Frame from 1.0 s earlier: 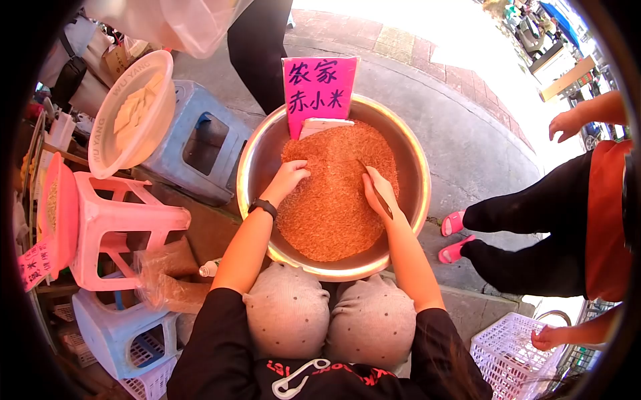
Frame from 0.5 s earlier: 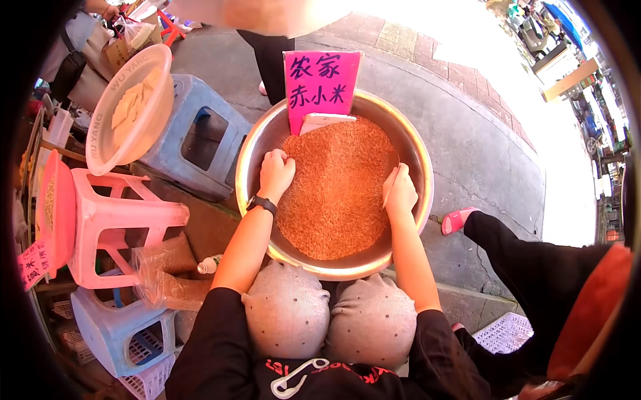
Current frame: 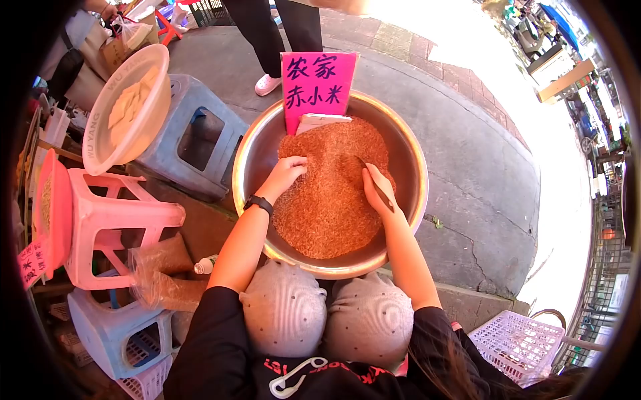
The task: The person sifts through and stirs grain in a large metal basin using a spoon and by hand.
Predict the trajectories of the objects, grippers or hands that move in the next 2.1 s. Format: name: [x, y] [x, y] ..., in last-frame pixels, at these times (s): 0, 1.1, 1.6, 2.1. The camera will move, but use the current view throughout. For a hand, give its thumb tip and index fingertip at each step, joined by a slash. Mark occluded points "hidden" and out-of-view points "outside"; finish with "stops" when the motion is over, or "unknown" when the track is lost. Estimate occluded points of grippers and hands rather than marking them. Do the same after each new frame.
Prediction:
metal spoon: [380, 191] [390, 187] [385, 171] [387, 177]
left hand: [304, 168]/[307, 161] [305, 165]/[306, 178] [285, 167]/[280, 172] [295, 174]/[293, 180]
right hand: [366, 170]/[367, 168] [360, 174]/[361, 176] [382, 172]/[386, 177] [367, 176]/[367, 180]

